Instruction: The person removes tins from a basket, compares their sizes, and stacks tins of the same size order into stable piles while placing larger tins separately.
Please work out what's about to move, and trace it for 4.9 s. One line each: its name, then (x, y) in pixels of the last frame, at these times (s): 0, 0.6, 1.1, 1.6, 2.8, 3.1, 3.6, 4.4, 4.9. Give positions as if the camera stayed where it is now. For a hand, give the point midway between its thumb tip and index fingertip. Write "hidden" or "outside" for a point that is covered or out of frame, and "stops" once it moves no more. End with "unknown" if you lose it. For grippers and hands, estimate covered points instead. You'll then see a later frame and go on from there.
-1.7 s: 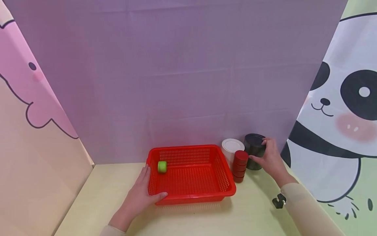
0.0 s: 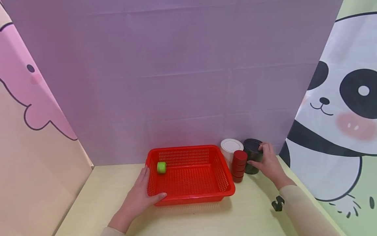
right hand: (259, 154) (259, 155) (259, 154) (259, 142) (197, 144) (187, 146) (175, 154) (167, 163) (166, 166)

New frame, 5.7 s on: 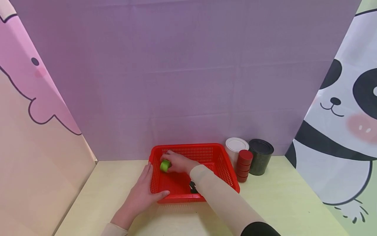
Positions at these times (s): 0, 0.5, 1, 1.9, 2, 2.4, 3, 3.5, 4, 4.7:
small green tin: (166, 166) (166, 166) (166, 163) (172, 154) (174, 152) (181, 151) (195, 152) (217, 147) (232, 147) (245, 147)
right hand: (171, 166) (172, 167) (171, 165) (179, 154) (182, 153) (188, 152) (204, 152) (224, 149) (239, 148) (251, 149)

